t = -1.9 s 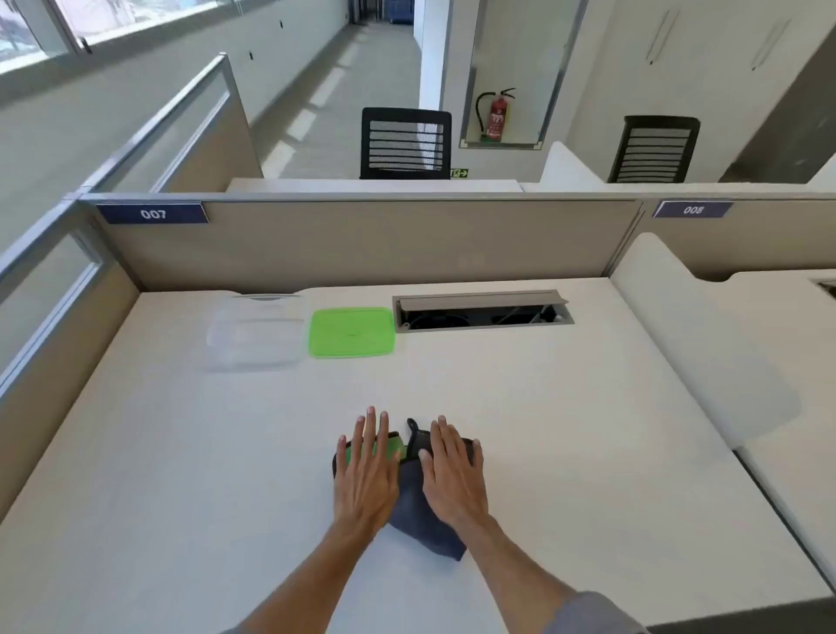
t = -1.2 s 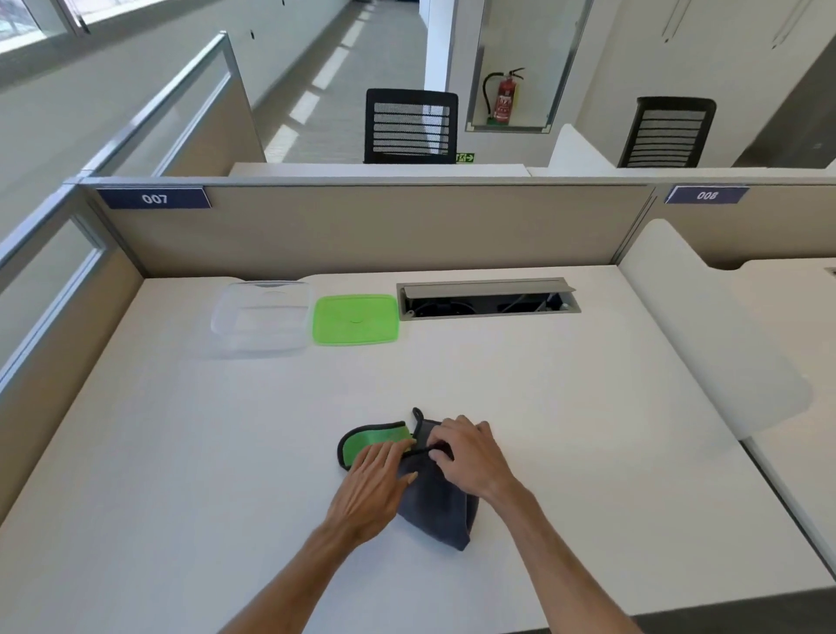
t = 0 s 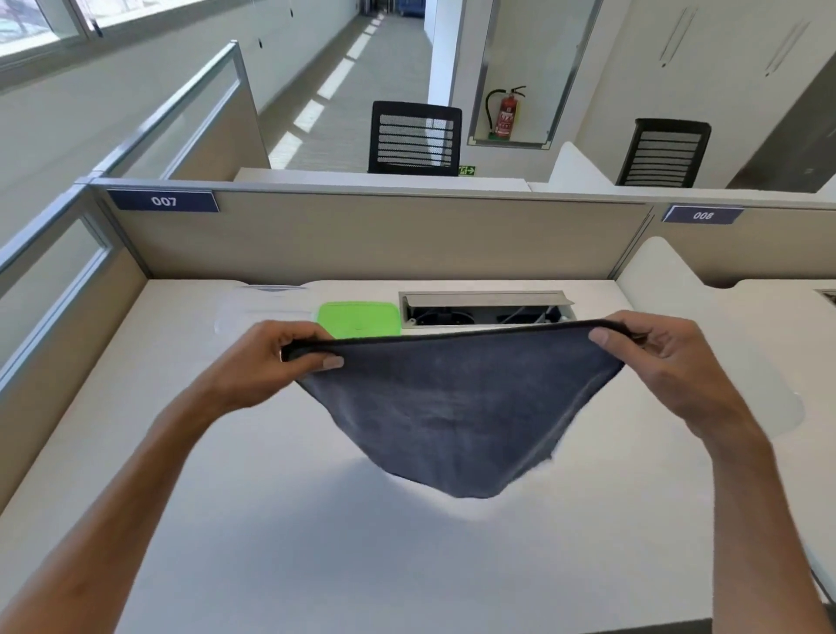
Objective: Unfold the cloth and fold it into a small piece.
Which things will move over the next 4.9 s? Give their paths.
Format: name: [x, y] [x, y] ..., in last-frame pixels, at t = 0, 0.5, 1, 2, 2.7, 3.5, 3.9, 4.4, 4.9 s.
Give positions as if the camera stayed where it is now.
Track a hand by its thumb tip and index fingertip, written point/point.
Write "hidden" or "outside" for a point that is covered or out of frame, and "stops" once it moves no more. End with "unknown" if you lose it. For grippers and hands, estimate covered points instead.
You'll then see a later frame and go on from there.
grey and green cloth: [460, 403] [447, 388] [457, 349] [431, 478] [435, 435] [429, 411] stops
left hand: [338, 361]/[339, 358] [345, 302]/[349, 299] [337, 343]/[343, 337] [344, 587]/[356, 560] [352, 428]/[347, 428] [358, 364]/[353, 370] [354, 374]/[350, 367] [375, 423]/[370, 393] [378, 419]/[371, 392]
right hand: [593, 336]/[586, 341] [576, 308]/[567, 310] [587, 347]/[578, 342] [532, 606]/[510, 581] [535, 447]/[526, 433] [509, 382]/[505, 378] [509, 389]/[507, 375] [483, 418]/[494, 393] [502, 438]/[528, 452]

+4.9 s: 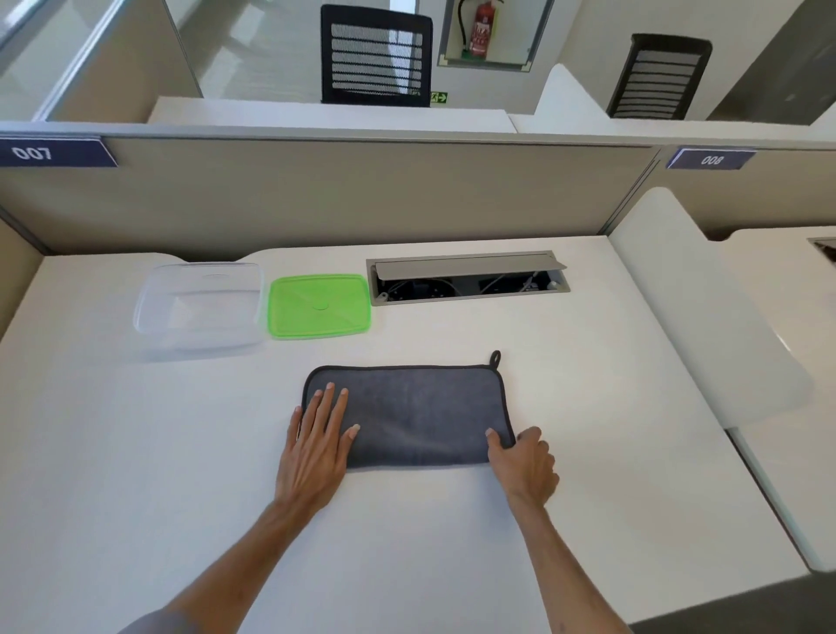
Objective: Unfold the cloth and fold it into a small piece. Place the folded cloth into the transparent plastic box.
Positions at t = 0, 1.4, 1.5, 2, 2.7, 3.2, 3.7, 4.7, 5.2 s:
grey and green cloth: [409, 416] [366, 406] [363, 407] [350, 411] [348, 415] [344, 428] [324, 436] [188, 341] [177, 267]
left hand: [349, 428]/[339, 393] [355, 387]/[349, 386] [341, 388]/[341, 382] [312, 390]/[308, 383] [329, 379]/[325, 345] [346, 395]/[351, 362] [298, 414]/[294, 406] [106, 297]/[148, 321] [125, 258]/[132, 244]
right hand: [491, 436]/[520, 447] [356, 454]/[352, 425] [364, 455]/[350, 423] [362, 471]/[344, 428] [359, 450]/[363, 412] [368, 446]/[391, 444] [361, 430]/[366, 420] [247, 320]/[250, 319] [221, 274]/[233, 268]

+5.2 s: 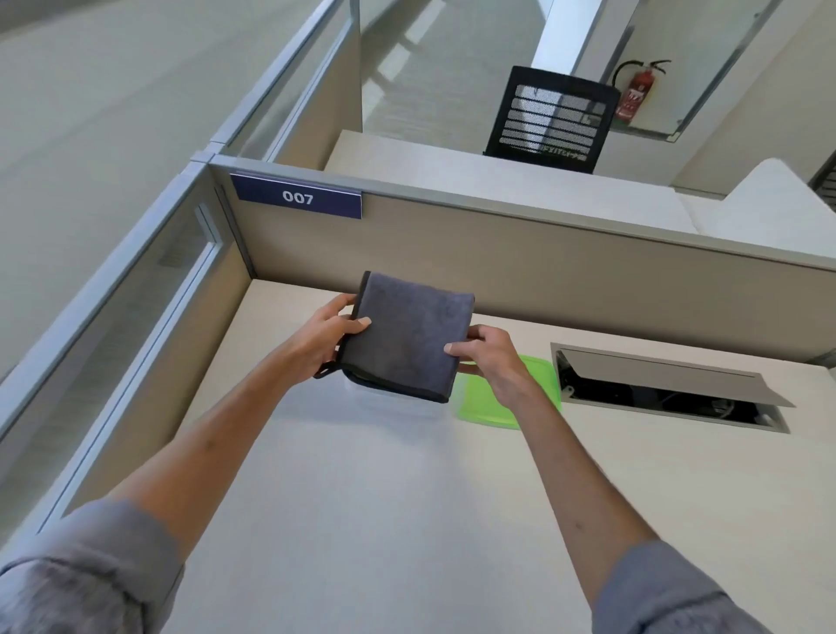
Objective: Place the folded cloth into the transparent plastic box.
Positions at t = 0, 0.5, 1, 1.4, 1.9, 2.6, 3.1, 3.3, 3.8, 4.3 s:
grey and green cloth: [406, 336] [409, 349] [408, 356] [405, 365] [405, 367] [402, 372] [401, 380] [403, 380] [408, 379] [410, 377]
left hand: [366, 320]/[371, 304] [373, 345]/[365, 324] [366, 354]/[358, 337] [364, 369]/[352, 348] [367, 368]/[354, 352] [380, 339]/[383, 310] [364, 359]/[377, 347] [366, 366]/[378, 344] [385, 355]/[392, 331] [407, 378]/[420, 355]
right hand: [447, 352]/[452, 344] [443, 362]/[452, 361] [449, 376]/[453, 366] [453, 388]/[454, 380] [441, 370]/[457, 364] [443, 359]/[443, 336] [450, 385]/[439, 359] [452, 386]/[440, 356] [463, 376]/[452, 349] [520, 445]/[509, 418]

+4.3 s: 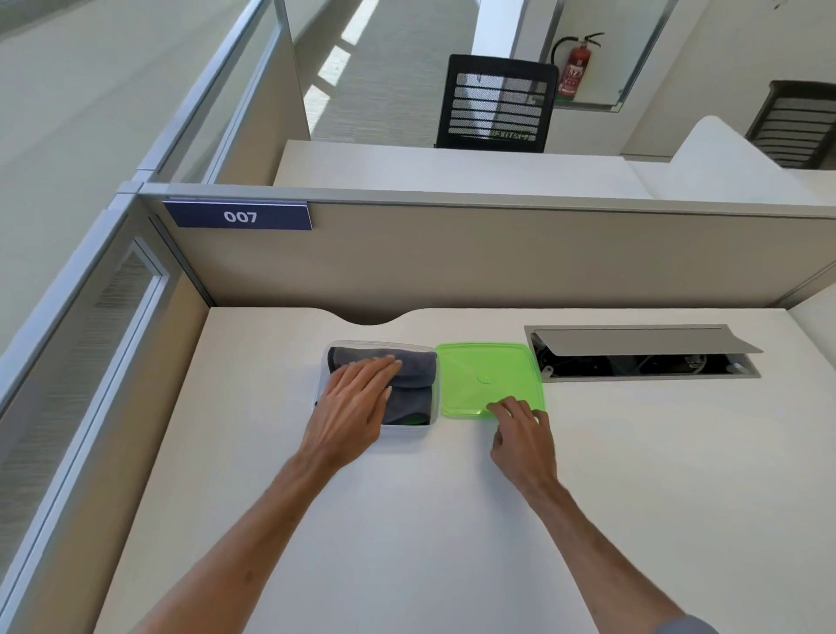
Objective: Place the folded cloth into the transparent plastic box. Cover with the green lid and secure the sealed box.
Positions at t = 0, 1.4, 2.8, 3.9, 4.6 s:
green plastic lid: [490, 380] [437, 419] [382, 384] stops
left hand: [383, 386]/[393, 360] [383, 413]/[385, 394] [328, 366]/[320, 359] [329, 344]/[330, 351] [330, 346]/[333, 351]
right hand: [508, 435]/[493, 409] [527, 382]/[524, 369] [438, 363]/[445, 357] [440, 344]/[434, 349] [435, 347]/[438, 353]

